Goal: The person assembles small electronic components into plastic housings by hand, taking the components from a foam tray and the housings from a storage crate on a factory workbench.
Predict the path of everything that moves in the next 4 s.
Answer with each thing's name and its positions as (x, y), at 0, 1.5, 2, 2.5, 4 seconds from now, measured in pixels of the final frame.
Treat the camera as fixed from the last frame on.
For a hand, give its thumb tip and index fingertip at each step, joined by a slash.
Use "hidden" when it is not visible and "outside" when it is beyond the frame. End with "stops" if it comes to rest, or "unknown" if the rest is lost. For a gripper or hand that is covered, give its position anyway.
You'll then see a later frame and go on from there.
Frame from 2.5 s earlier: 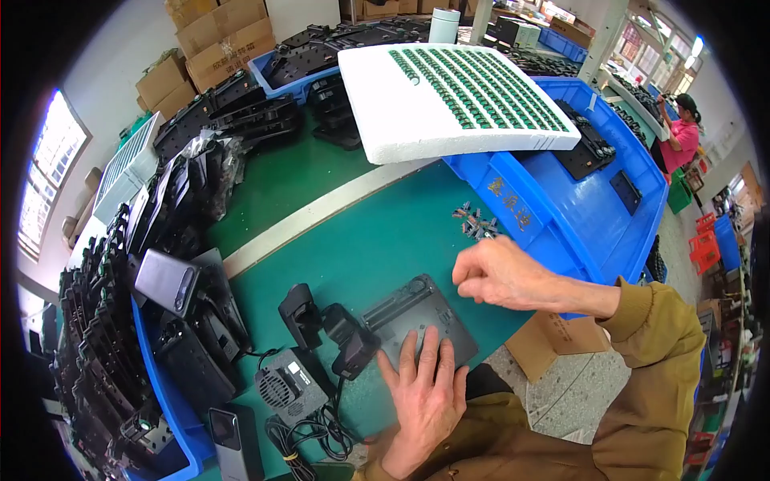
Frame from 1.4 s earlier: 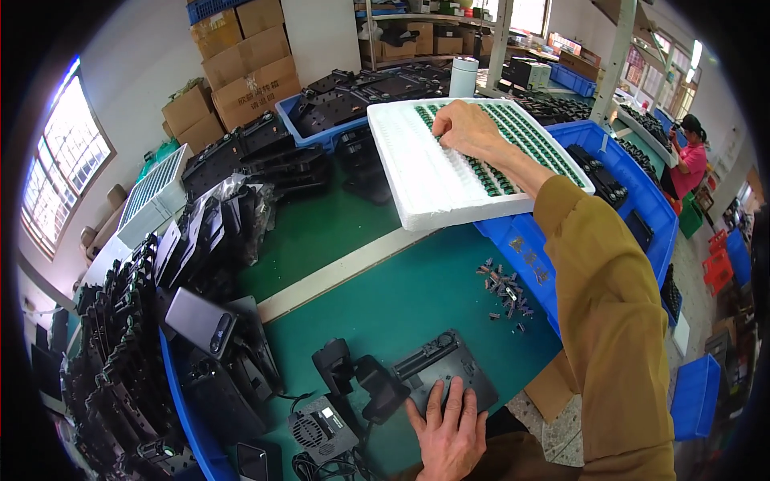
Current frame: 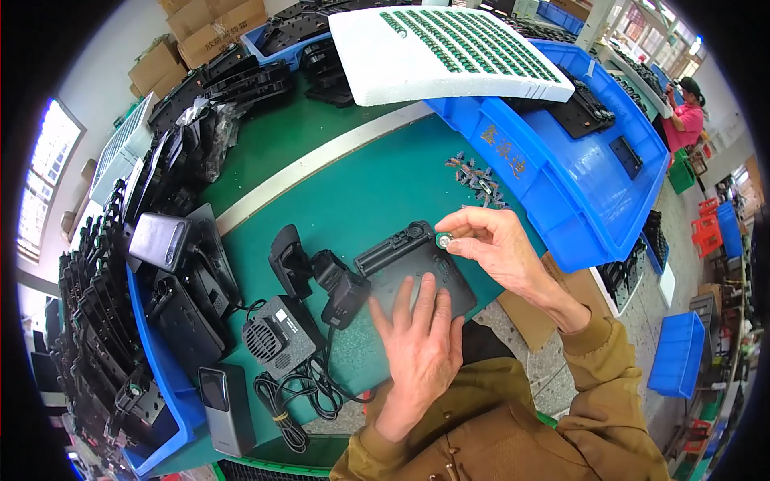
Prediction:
round green circuit component: (444, 240) (415, 229) stops
small metal slide switch: hidden hidden hidden (461, 180) (457, 242)
right hand: (447, 246)/(438, 231) (427, 236)/(412, 224) (425, 239)/(418, 225) (471, 183)/(460, 171) (462, 246)/(447, 236)

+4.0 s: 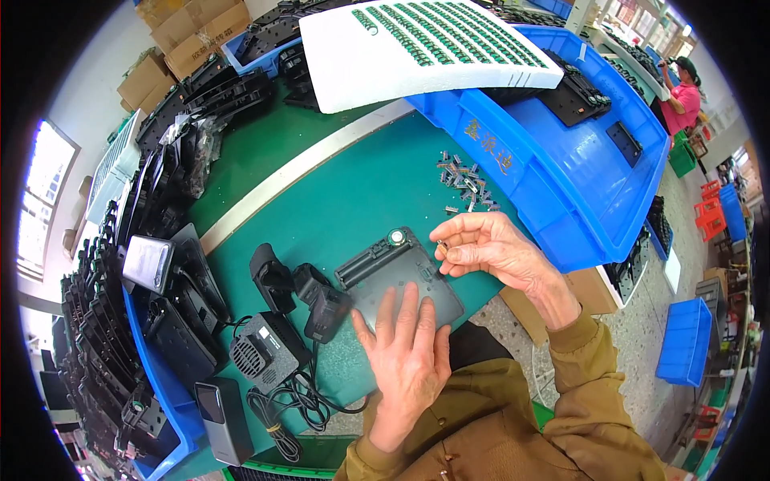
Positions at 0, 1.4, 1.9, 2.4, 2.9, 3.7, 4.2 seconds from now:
small metal slide switch: (443, 247) (456, 255) (448, 249) (438, 267) (430, 269) stops
right hand: (447, 251)/(433, 240) (465, 250)/(452, 251) (451, 259)/(452, 240) (452, 273)/(442, 262) (443, 275)/(438, 269) (436, 280)/(436, 270) (441, 278)/(433, 265)

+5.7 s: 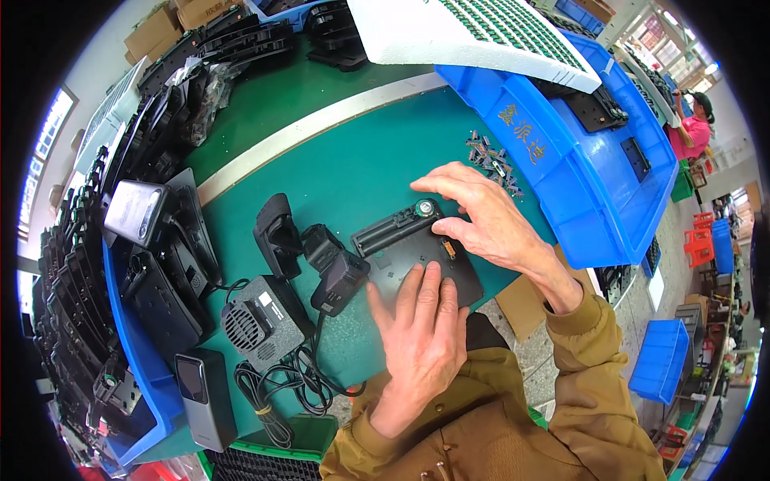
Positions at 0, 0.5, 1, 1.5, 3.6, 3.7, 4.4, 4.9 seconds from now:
black plastic housing: (416, 256) (426, 254) (491, 293) (662, 194) (590, 117) (591, 117) (591, 112) (595, 112)
round green circuit component: (425, 208) (444, 204) (520, 238) (683, 166) (627, 113) (628, 113) (606, 115) (606, 115)
small metal slide switch: (449, 249) (459, 248) (516, 285) (667, 207) hidden hidden hidden (586, 126)
left hand: (459, 313)/(448, 285) (454, 316)/(448, 283) (466, 357)/(419, 268) (455, 356)/(411, 268) unknown
right hand: (440, 224)/(420, 189) (454, 222)/(439, 196) (516, 263)/(517, 230) (671, 187)/(669, 158) (598, 122)/(610, 118) (599, 122)/(611, 119) (575, 129)/(581, 128) (589, 134)/(588, 134)

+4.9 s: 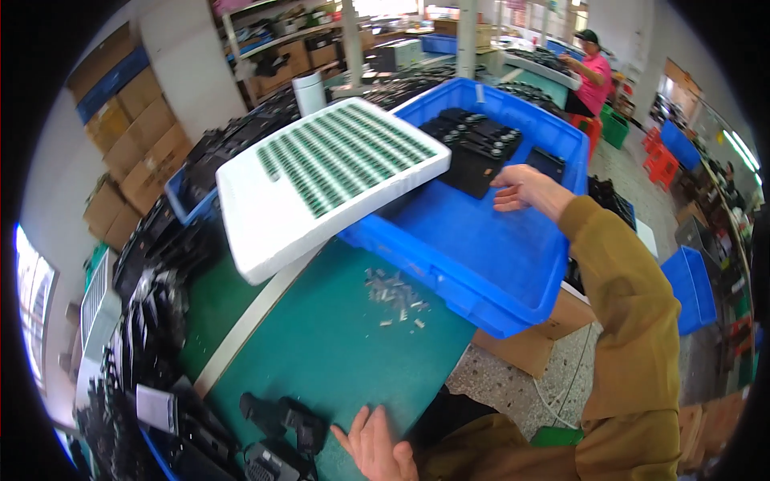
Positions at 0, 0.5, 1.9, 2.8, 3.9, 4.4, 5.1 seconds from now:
black plastic housing: hidden (208, 278) (266, 245) (284, 297) (367, 365) (365, 377) (374, 374)
round green circuit component: (273, 177) (273, 177) (273, 177) (273, 177) (273, 177) (273, 177) (293, 164)
left hand: (406, 442)/(377, 410) (434, 422)/(403, 403) (446, 419)/(420, 403) (431, 415)/(408, 400) (416, 433)/(399, 416) (418, 415)/(395, 397) (423, 413)/(400, 396)
right hand: (492, 182)/(494, 178) (414, 213)/(377, 175) (276, 255)/(277, 251) (315, 334)/(290, 280) (366, 329)/(354, 328) (346, 338)/(339, 332) (296, 161)/(289, 160)

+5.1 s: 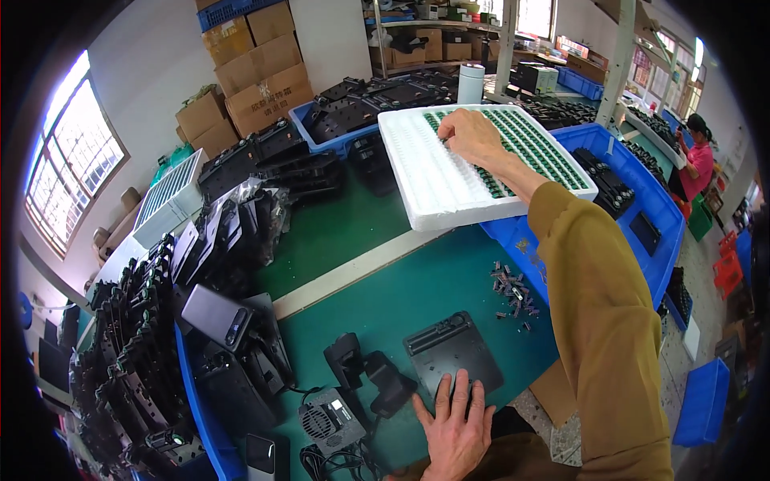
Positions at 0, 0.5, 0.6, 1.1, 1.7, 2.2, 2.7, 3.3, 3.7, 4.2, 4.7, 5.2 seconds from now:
round green circuit component: (446, 143) (462, 114) (463, 111) (468, 316) (466, 322) stops
right hand: (452, 142)/(444, 137) (457, 123)/(455, 114) (463, 122)/(455, 110) (470, 315)/(463, 311) (474, 320)/(463, 313) (476, 317)/(462, 311) (477, 316)/(466, 314) (472, 320)/(466, 315) (472, 323)/(465, 316) (472, 318)/(467, 315) (472, 316)/(472, 308) (533, 341)/(527, 326)

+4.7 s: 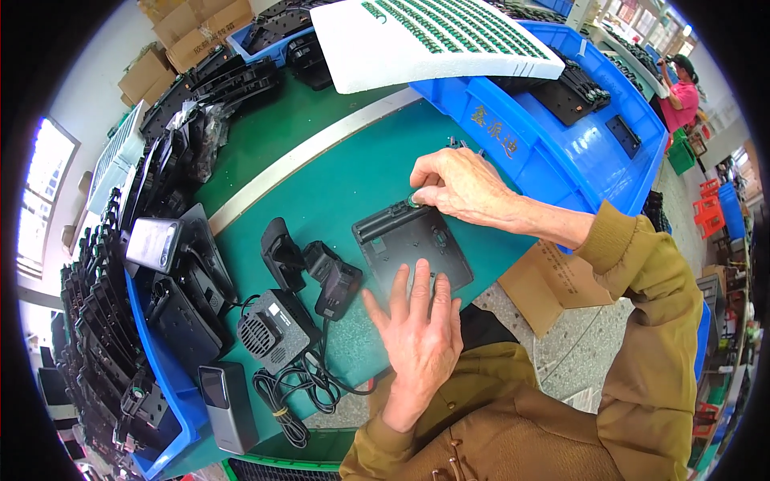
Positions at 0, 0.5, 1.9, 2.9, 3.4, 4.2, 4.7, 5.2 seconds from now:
black plastic housing: (413, 251) (413, 251) (413, 251) (413, 251) (413, 251) (413, 251) (439, 250) (594, 260)
round green circuit component: (414, 201) (413, 201) (413, 201) (413, 201) (413, 201) (413, 201) (512, 193) (632, 195)
small metal slide switch: hidden (486, 206) (455, 241) (443, 241) (441, 242) (441, 239) (471, 241) (621, 255)
right hand: (424, 194)/(423, 188) (500, 224)/(490, 207) (459, 248)/(454, 235) (447, 241)/(439, 235) (454, 247)/(441, 237) (427, 209)/(409, 180) (456, 215)/(436, 193) (615, 213)/(611, 181)

